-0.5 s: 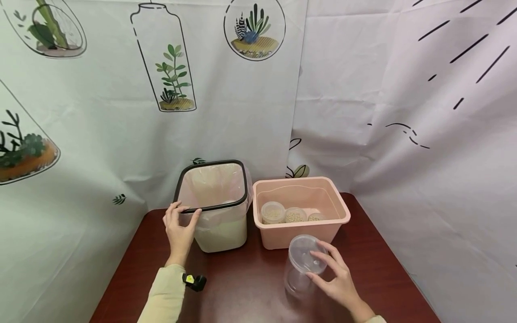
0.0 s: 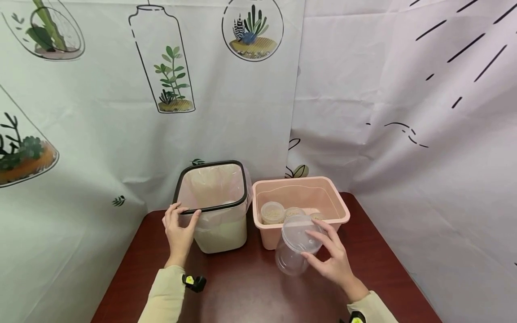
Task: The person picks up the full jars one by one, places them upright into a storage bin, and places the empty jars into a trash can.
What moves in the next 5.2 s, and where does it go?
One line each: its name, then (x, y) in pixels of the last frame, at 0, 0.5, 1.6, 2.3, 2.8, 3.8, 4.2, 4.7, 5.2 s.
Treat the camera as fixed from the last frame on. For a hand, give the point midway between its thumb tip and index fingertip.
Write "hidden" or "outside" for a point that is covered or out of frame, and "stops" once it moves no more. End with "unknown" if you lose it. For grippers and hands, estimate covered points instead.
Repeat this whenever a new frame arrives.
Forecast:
empty clear plastic jar: (297, 245) (288, 219) (254, 190) (232, 173) (224, 173) (218, 185) (216, 184) (210, 183) (212, 199)
right hand: (302, 246) (294, 221) (255, 188) (231, 172) (218, 174) (214, 184) (208, 181) (204, 184) (205, 195)

